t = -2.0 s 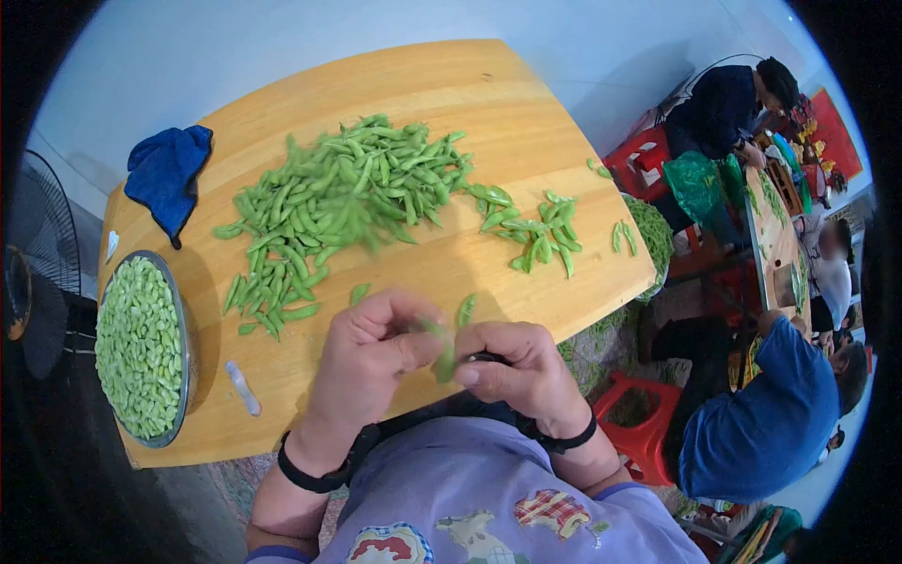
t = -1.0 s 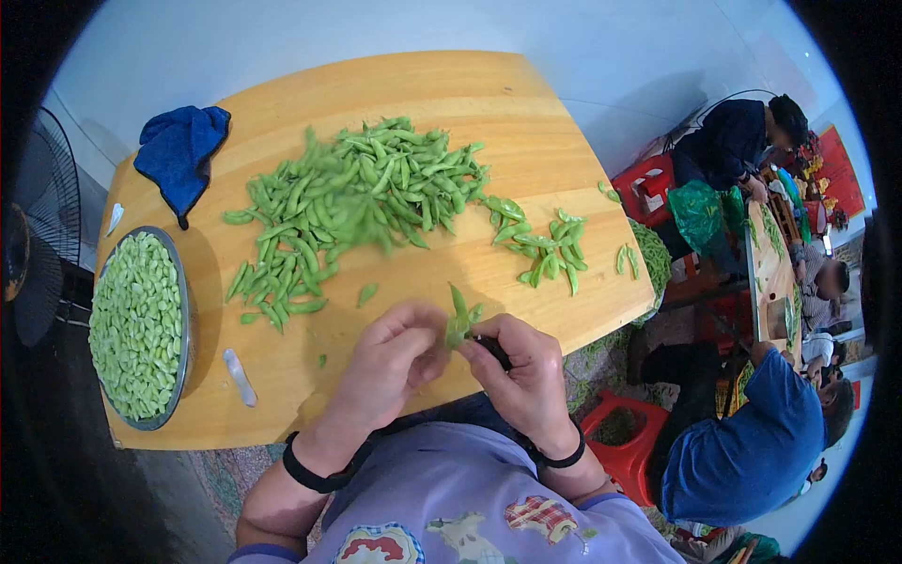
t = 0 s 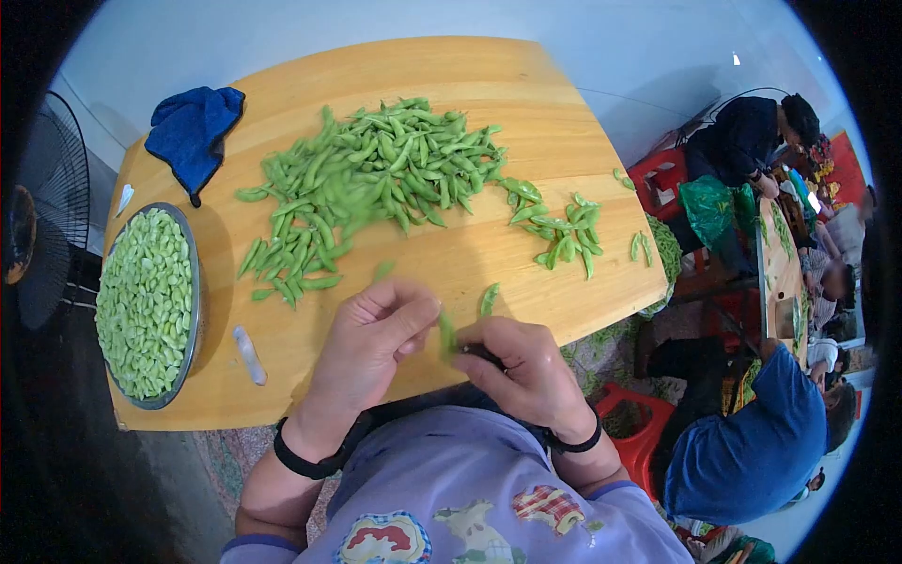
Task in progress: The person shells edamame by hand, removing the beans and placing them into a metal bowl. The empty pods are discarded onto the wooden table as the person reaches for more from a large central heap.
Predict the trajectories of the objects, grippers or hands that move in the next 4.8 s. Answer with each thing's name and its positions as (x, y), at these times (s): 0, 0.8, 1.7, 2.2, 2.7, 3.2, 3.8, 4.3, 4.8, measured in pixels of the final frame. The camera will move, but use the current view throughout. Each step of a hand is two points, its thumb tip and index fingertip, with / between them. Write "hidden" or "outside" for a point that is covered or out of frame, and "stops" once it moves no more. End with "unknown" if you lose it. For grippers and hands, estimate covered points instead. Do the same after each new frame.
small black shelling tool: (479, 352) (483, 358) (467, 368) (478, 353) (516, 336) (477, 362) (467, 365) (566, 279) (563, 271)
green edamame pod: (448, 338) (455, 390) (441, 372) (443, 363) (436, 355) (446, 403) (446, 405) (528, 301) (528, 301)
left hand: (425, 302)/(431, 304) (436, 341)/(436, 354) (427, 365)/(438, 354) (408, 355)/(426, 345) (423, 344)/(407, 329) (444, 387)/(436, 370) (412, 364)/(413, 350) (272, 300)/(274, 290) (283, 272)/(279, 265)
right hand: (463, 357)/(469, 342) (469, 376)/(456, 377) (447, 374)/(453, 366) (459, 355)/(467, 345) (488, 352)/(487, 296) (459, 385)/(451, 367) (457, 380)/(443, 369) (556, 282)/(555, 266) (559, 277)/(546, 268)

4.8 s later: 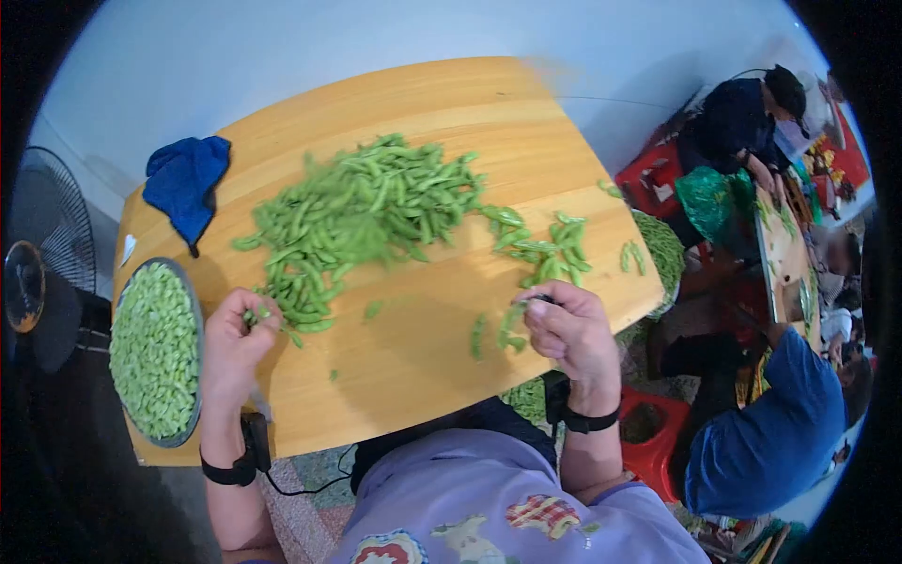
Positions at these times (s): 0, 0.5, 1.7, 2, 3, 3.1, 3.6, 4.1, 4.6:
small black shelling tool: (540, 299) (528, 309) (518, 349) (524, 360) (494, 354) (490, 363) (471, 403) (570, 345) (575, 330)
green edamame pod: (282, 329) (470, 339) (487, 357) (492, 364) (480, 332) (481, 320) (465, 376) (552, 320) (558, 313)
left hand: (276, 321)/(270, 316) (450, 348)/(453, 331) (498, 331)/(485, 339) (495, 339)/(482, 347) (469, 322)/(474, 325) (470, 322)/(477, 317) (455, 385)/(460, 373) (463, 358)/(460, 355) (488, 341)/(473, 343)
right hand: (536, 306)/(522, 298) (512, 318)/(494, 299) (507, 367)/(491, 353) (508, 372)/(499, 363) (482, 352)/(490, 340) (481, 350)/(488, 335) (459, 412)/(470, 374) (554, 348)/(573, 313) (561, 332)/(562, 320)

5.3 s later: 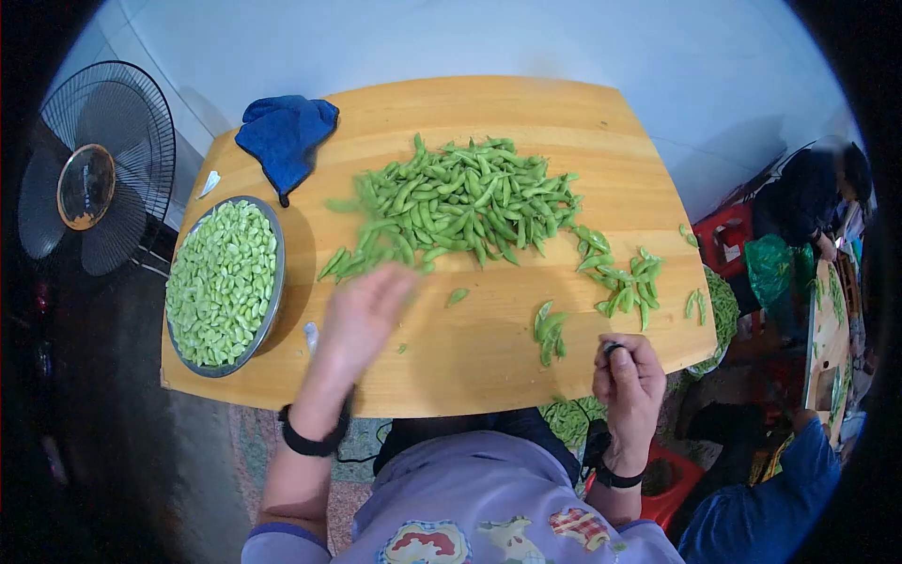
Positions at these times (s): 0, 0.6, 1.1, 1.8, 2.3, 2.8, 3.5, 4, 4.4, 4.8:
small black shelling tool: (615, 350) (520, 385) (534, 375) (552, 362) (567, 373) (591, 377) (599, 370) (605, 363) (605, 368) (601, 375)
green edamame pod: hidden hidden (487, 338) (503, 351) (531, 362) (551, 388) (568, 344) (572, 348) (569, 362) (561, 355)
left hand: (408, 287)/(409, 277) (361, 300)/(363, 288) (469, 338)/(471, 326) (507, 326)/(507, 330) (541, 342)/(539, 346) (565, 352)/(564, 352) (571, 355)/(560, 351) (559, 365)/(559, 382) (556, 374)/(561, 387) (565, 383)/(550, 373)
right hand: (616, 354)/(613, 334) (501, 400)/(500, 351) (484, 367)/(493, 345) (539, 373)/(533, 359) (547, 387)/(549, 366) (570, 389)/(565, 380) (575, 376)/(577, 361) (586, 368)/(584, 354) (589, 378)/(582, 363) (580, 379)/(583, 372)

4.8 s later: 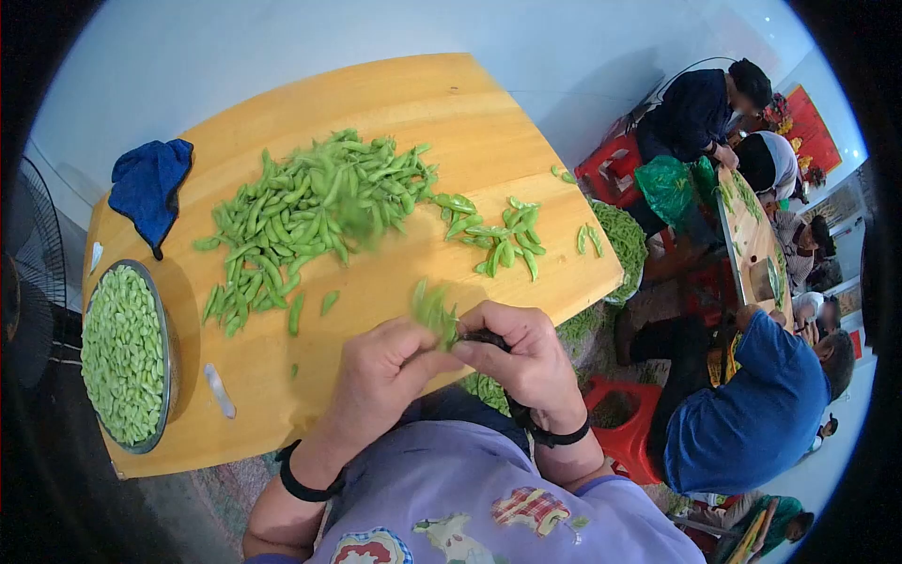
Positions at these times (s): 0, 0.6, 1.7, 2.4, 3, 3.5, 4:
small black shelling tool: (485, 340) (467, 343) (462, 320) (473, 315) (491, 323) (484, 330) (457, 339)
green edamame pod: (445, 330) (445, 322) (438, 236) stops
green edamame pod: (295, 314) (295, 314) hidden (433, 310) (457, 324) (443, 295) (436, 296)
left hand: (448, 359)/(430, 352) (431, 332)/(436, 329) (299, 310)/(286, 311) (432, 297)/(425, 296) (454, 315)/(447, 310) (452, 311)/(441, 319) (424, 300)/(437, 301)
right hand: (462, 351)/(464, 342) (449, 351)/(452, 342) (442, 328)/(444, 317) (456, 328)/(444, 317) (475, 337)/(467, 332) (462, 338)/(462, 325) (449, 335)/(447, 317)

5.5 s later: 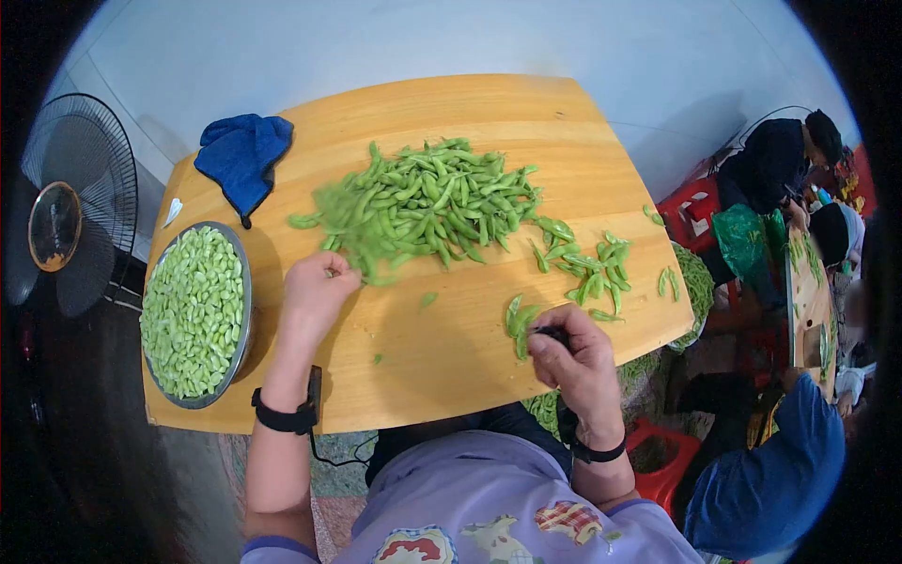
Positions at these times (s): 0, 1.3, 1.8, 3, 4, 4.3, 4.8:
small black shelling tool: (551, 336) (554, 351) (578, 365) (593, 328) (564, 360) (563, 336) (621, 296)
green edamame pod: hidden (511, 353) (538, 370) (560, 313) (545, 334) (553, 320) (552, 303)
left hand: (354, 276)/(343, 279) (521, 327)/(514, 328) (564, 348)/(552, 345) (538, 330)/(540, 335) (529, 359)/(528, 372) (469, 357)/(480, 347) (149, 279)/(161, 272)
right hand: (537, 335)/(540, 326) (542, 364)/(529, 351) (560, 375)/(555, 367) (576, 329)/(572, 325) (542, 360)/(543, 359) (543, 340)/(545, 336) (611, 301)/(613, 274)

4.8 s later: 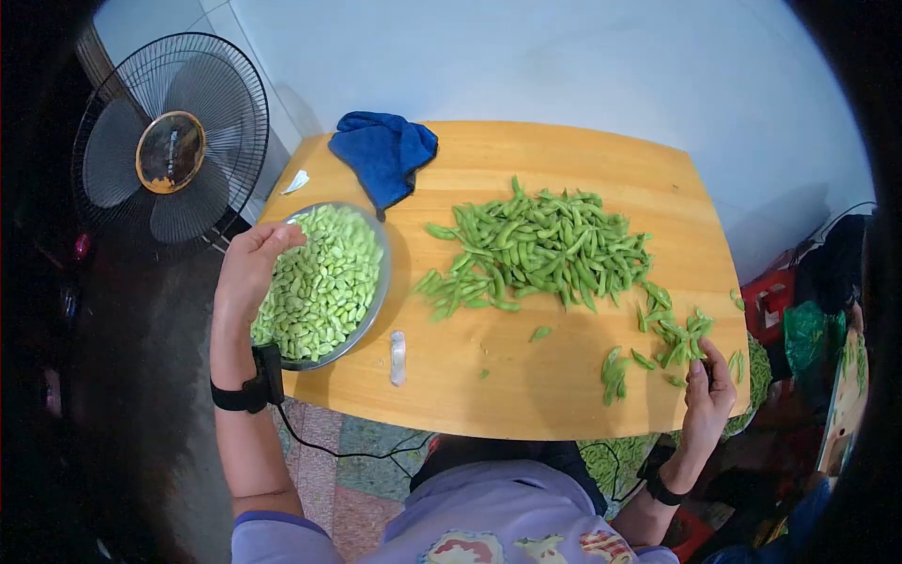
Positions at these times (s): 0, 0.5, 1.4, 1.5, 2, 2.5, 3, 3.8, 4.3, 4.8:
small black shelling tool: (703, 364) (704, 372) (630, 392) (634, 399) (667, 397) (670, 405) (666, 414) (661, 405) (643, 399) (606, 384)
green edamame pod: hidden hidden (615, 364) (612, 373) (642, 390) (646, 403) (643, 415) (642, 399) (632, 371) (592, 363)
left hand: (287, 237)/(299, 234) (307, 247)/(316, 209) (604, 369)/(600, 366) (607, 350)/(605, 356) (647, 373)/(639, 376) (654, 387)/(646, 387) (650, 392)/(645, 394) (644, 388)/(634, 397) (622, 372)/(631, 366) (578, 368)/(590, 354)
right hand: (695, 365)/(701, 344) (696, 368)/(694, 361) (613, 395)/(621, 363) (618, 401)/(617, 375) (655, 407)/(648, 395) (654, 414)/(651, 401) (647, 422)/(647, 408) (646, 406)/(643, 404) (629, 393)/(637, 381) (593, 381)/(602, 366)

